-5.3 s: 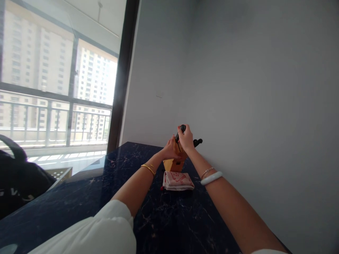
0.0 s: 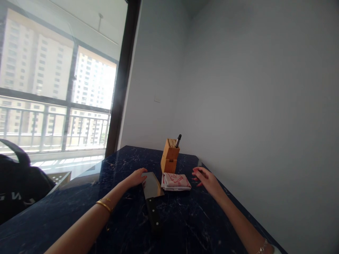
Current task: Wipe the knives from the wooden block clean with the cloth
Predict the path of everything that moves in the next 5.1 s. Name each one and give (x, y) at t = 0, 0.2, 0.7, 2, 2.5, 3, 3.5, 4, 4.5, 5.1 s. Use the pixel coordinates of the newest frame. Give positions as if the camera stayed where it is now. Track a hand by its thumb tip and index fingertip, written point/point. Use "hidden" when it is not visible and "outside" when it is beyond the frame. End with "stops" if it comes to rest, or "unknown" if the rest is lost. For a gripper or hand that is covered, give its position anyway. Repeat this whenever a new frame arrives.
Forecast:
wide cleaver with black handle: (153, 195) (153, 195) (153, 195) hidden (150, 196) (146, 195) (160, 185) stops
slim knife with black handle: (197, 174) (198, 154) (190, 139) (180, 141) stops
pink and white patterned cloth: (176, 182) (176, 182) (176, 182) (176, 181) (198, 184) (194, 180) (190, 176) (189, 176) (184, 176) (183, 185)
right hand: (196, 172)/(194, 170) (195, 150)/(194, 155) (194, 132)/(195, 137) (166, 182)/(167, 178) (189, 190)/(188, 182) unknown

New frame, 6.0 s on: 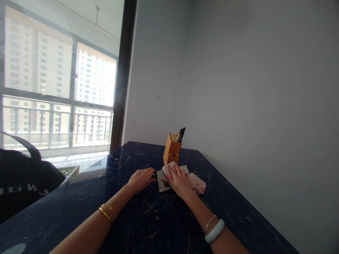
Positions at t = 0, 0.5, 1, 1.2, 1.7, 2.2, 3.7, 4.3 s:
pink and white patterned cloth: (184, 179) (185, 181) (186, 181) (189, 182) (187, 183) (188, 183) (196, 187) (200, 187)
left hand: (157, 179)/(154, 175) (159, 177)/(158, 173) (159, 176)/(158, 173) (159, 177)/(157, 172) (160, 177)/(160, 171) (160, 177)/(161, 171) (154, 175)/(152, 171) (155, 176)/(152, 171)
right hand: (168, 176)/(169, 167) (172, 173)/(171, 164) (172, 172)/(170, 166) (177, 170)/(175, 164) (173, 172)/(170, 166) (173, 173)/(170, 167) (170, 181)/(170, 174) (179, 181)/(174, 179)

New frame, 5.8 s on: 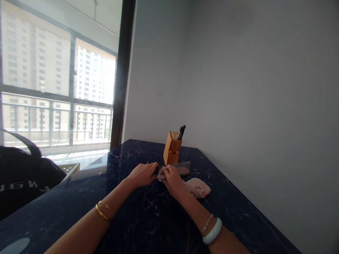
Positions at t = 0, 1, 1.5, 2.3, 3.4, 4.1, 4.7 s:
wide cleaver with black handle: (171, 169) (165, 175) stops
pink and white patterned cloth: (192, 186) (199, 187) (199, 187) (197, 185) (201, 185) (208, 188) (200, 187)
right hand: (167, 176)/(161, 173) (180, 172)/(176, 169) (179, 174)/(174, 172) (174, 178)/(170, 177) (183, 168)/(178, 163) (189, 171)/(186, 169) (174, 180)/(170, 177)

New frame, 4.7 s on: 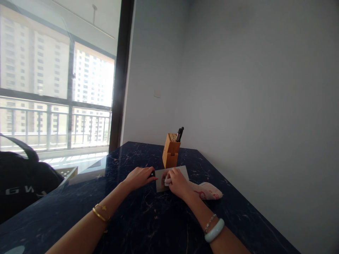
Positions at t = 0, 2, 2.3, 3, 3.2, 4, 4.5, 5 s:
wide cleaver with black handle: (163, 179) (165, 179) (165, 180) (164, 179) (164, 178) (164, 179) (163, 182) (178, 176)
pink and white patterned cloth: (199, 189) (206, 191) (209, 194) (200, 196) (198, 197) (198, 192) (193, 188) (195, 192)
right hand: (173, 182)/(169, 179) (188, 172)/(185, 172) (187, 177)/(185, 177) unknown

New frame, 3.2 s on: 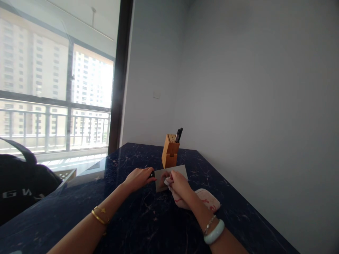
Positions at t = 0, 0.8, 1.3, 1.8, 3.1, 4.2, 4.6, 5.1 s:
wide cleaver with black handle: (163, 179) (163, 180) (162, 183) (177, 177) (183, 183) (182, 179) stops
pink and white patterned cloth: (197, 198) (197, 193) (192, 188) (194, 193) (194, 198) stops
right hand: (172, 179)/(171, 180) (168, 182)/(164, 167) (166, 179)/(164, 167) (164, 179)/(160, 178) (164, 179)/(163, 180) (164, 176)/(162, 178) stops

